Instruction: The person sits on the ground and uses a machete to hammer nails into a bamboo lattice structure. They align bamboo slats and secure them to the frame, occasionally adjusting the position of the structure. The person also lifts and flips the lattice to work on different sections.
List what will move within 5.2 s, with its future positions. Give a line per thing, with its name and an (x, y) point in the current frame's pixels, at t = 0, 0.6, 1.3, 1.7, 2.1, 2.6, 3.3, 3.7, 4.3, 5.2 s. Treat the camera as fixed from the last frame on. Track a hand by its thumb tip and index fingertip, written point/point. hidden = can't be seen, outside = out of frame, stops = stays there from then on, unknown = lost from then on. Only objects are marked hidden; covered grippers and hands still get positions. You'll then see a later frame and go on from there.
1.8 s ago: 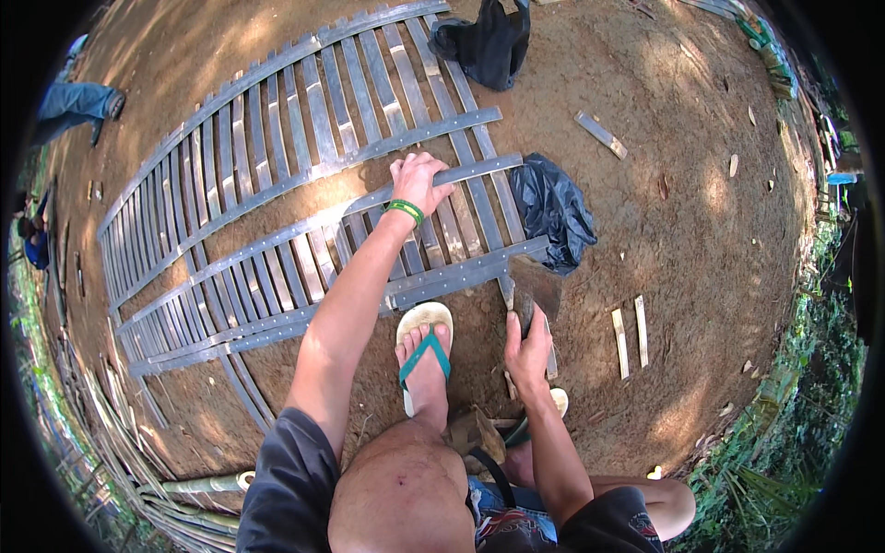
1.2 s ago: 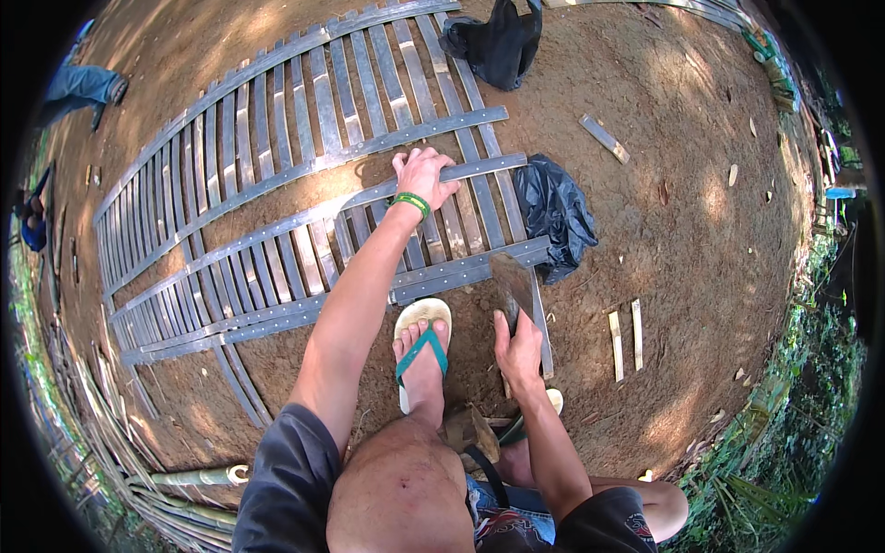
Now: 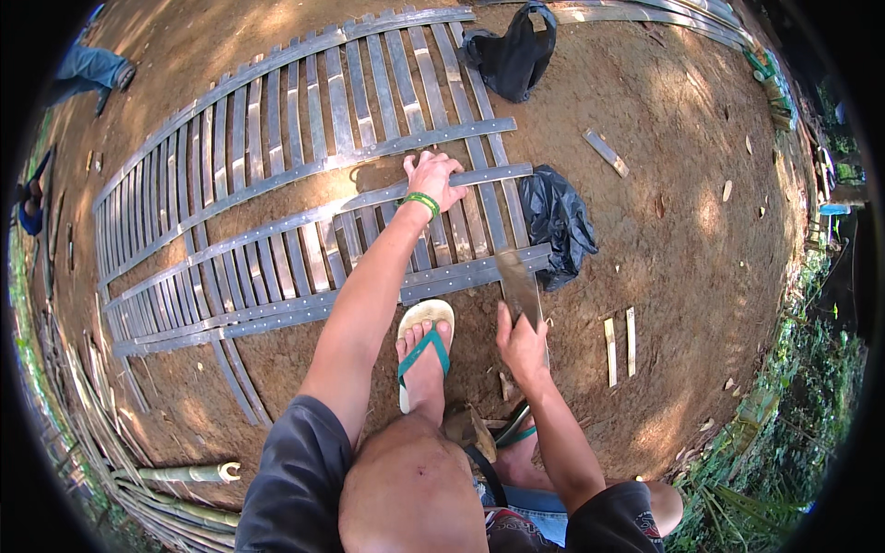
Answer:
hatchet with wooden handle: (519, 299) (510, 285) (601, 301) stops
crumpled black plastic bag of nails: (557, 223) (557, 223) (564, 215) (550, 208) (551, 206) (562, 216) stops
left hand: (464, 193)/(461, 176) (464, 196)/(461, 178) (461, 186)/(457, 176) (456, 186)/(454, 178) (455, 187)/(457, 178) (463, 193)/(459, 178) (458, 191)/(457, 178) (455, 182)/(460, 179) (452, 177)/(458, 180) (469, 188)/(467, 175)
right hand: (501, 302)/(517, 294) (507, 303)/(521, 296) (570, 258)/(564, 243) (555, 218)/(559, 210) (562, 220)/(565, 214) (580, 232)/(586, 227) (497, 255)/(502, 248) (478, 180)/(482, 170) (477, 177)/(479, 170) (475, 180)/(474, 174)

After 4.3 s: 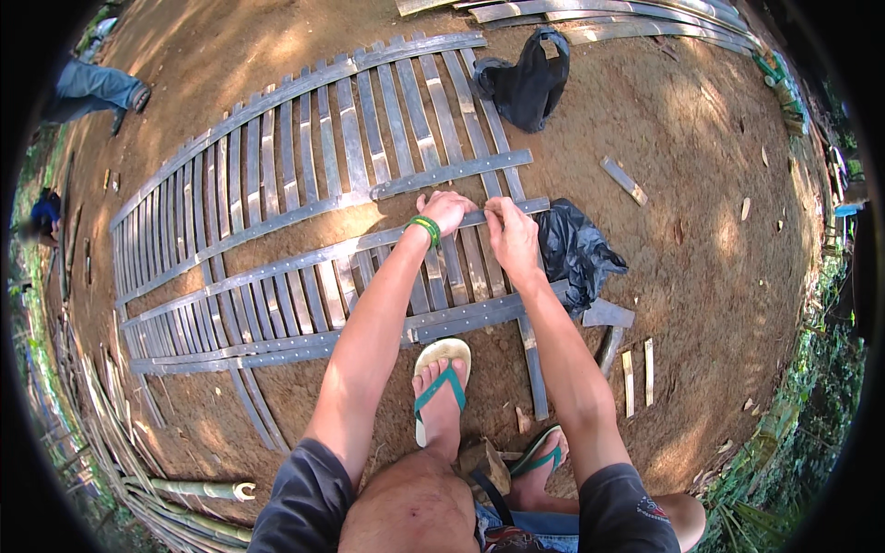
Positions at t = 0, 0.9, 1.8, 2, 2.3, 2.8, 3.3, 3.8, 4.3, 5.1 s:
hatchet with wooden handle: (613, 335) (613, 335) (613, 335) (613, 335) (613, 335) (612, 336) (560, 270) (503, 242) (526, 243) (506, 234)
left hand: (466, 211)/(473, 213) (484, 222)/(481, 209) stops
right hand: (492, 212)/(494, 205) (489, 215)/(489, 209) (493, 220)/(491, 213) (491, 220)/(488, 213) (573, 256)/(577, 245) (596, 347)/(621, 345) (555, 296)/(561, 279) (506, 261)/(516, 249) (524, 266)/(530, 256) (509, 252)/(519, 242)

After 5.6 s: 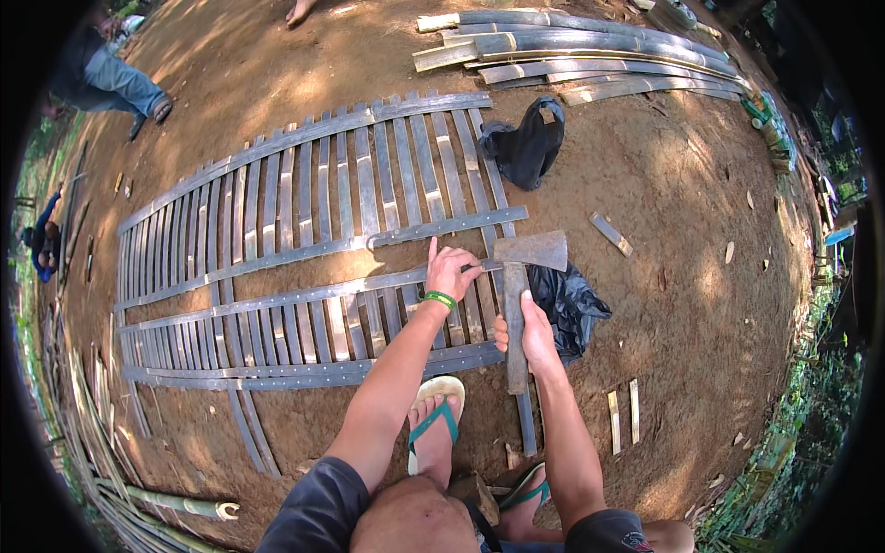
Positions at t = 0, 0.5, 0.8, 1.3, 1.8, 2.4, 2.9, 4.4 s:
hatchet with wooden handle: (517, 282) (533, 265) (539, 274) (504, 284) (535, 286) (535, 309) (528, 299) (515, 278)
left hand: (482, 270)/(475, 268) (482, 269)/(476, 269) (482, 270)/(476, 268) (480, 270)/(475, 268) (478, 279)/(471, 242) (465, 258)/(461, 257) (469, 270)/(472, 262) (469, 270)/(474, 265)
right hand: (522, 292)/(505, 305) (527, 282)/(539, 290) (535, 299)/(546, 298) (503, 303)/(517, 296) (523, 307)/(528, 300) (522, 329)/(524, 332) (515, 321)/(520, 317) (506, 297)/(519, 282)

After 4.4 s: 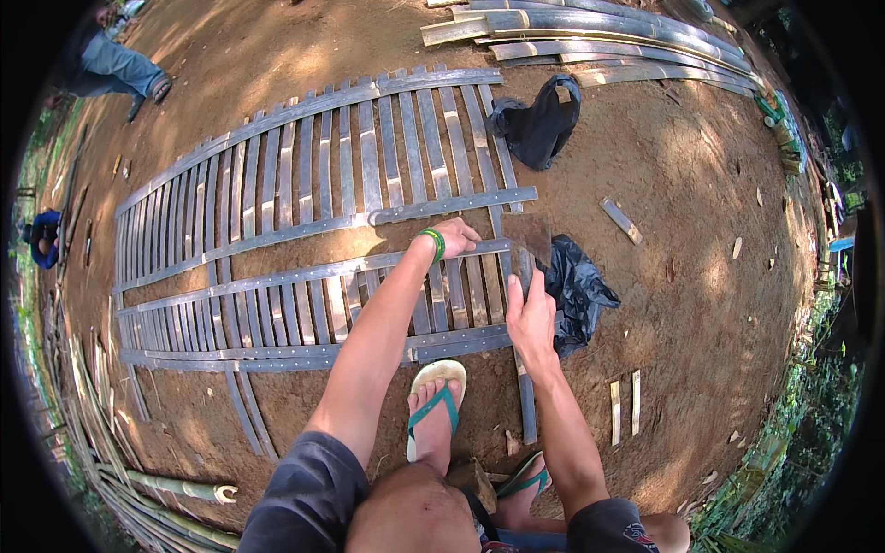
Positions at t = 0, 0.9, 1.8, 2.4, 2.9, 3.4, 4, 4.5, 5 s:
hatchet with wooden handle: (526, 261) (528, 272) (551, 273) (505, 272) (614, 313) (625, 347) (620, 356) stops
crumpled black plastic bag of nails: (578, 290) (578, 290) (578, 290) (578, 290) (578, 290) (578, 290) (578, 290) (592, 311) (577, 272)
left hand: (476, 250)/(481, 245) (474, 248)/(481, 241) (465, 241)/(464, 207) (463, 245)/(456, 209) (471, 249)/(464, 212) (465, 257)/(459, 239) (464, 261)/(459, 235) (425, 369)/(415, 331) (365, 391)/(367, 359)
right hand: (515, 280)/(529, 265) (517, 291)/(530, 279) (534, 291)/(542, 278) (497, 288)/(512, 284) (599, 324)/(609, 322) (596, 361)/(618, 356) (535, 370)/(556, 358) (592, 332)/(597, 324) (568, 275)/(566, 273)

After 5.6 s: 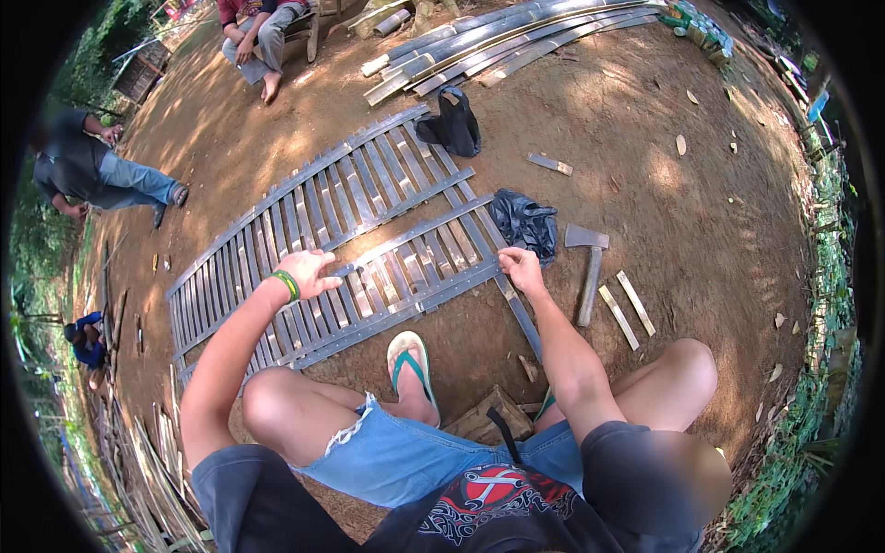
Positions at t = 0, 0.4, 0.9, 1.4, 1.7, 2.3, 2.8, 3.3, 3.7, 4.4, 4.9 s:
hatchet with wooden handle: (592, 268) (592, 268) (592, 268) (592, 268) (595, 261) (582, 259) (501, 290) (499, 290) (509, 284) (507, 283) (499, 289)
left hand: (343, 285)/(338, 267) (455, 266)/(458, 257) (481, 286)/(478, 276) (484, 281)/(481, 280) (483, 282)/(480, 280) (482, 284)/(478, 282) (486, 282)/(484, 278) (486, 281)/(484, 279) (467, 282)/(455, 263) unknown
right hand: (501, 255)/(499, 252) (486, 273)/(485, 268) (488, 273)/(486, 271) (492, 273)/(490, 263) (571, 283)/(595, 270) (564, 269)/(580, 275) (502, 313)/(514, 298) (504, 312)/(516, 296) (507, 306)/(520, 296) (497, 302)/(512, 286) (499, 305)/(511, 295)

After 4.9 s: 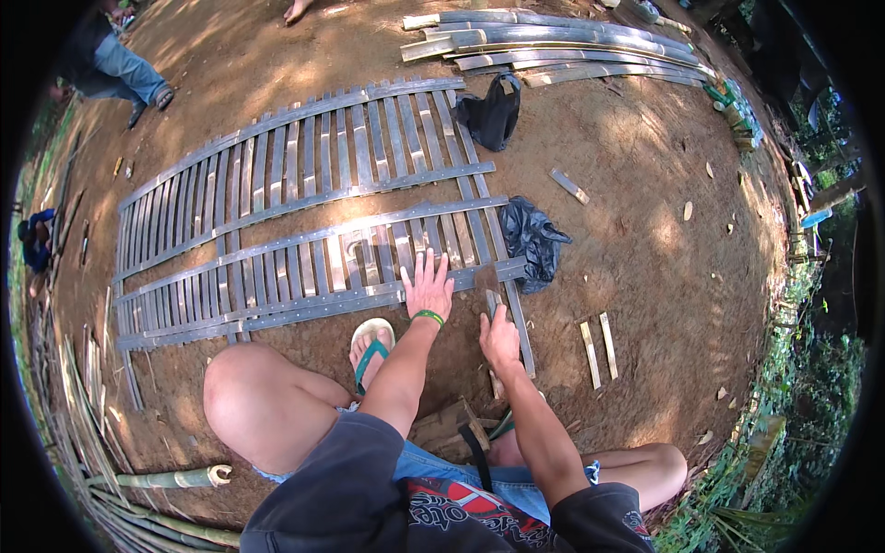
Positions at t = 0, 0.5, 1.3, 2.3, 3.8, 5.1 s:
hatchet with wooden handle: (491, 299) (494, 303) (571, 310) stops
bamboo slat lattice panel: (311, 221) (311, 221) (311, 221) (232, 255) (302, 223) (318, 206)
right hand: (485, 314)/(499, 307) (488, 315)/(503, 308) (520, 288)/(543, 279) (493, 284)/(526, 284) (505, 282)/(524, 297) (539, 284)/(540, 296)

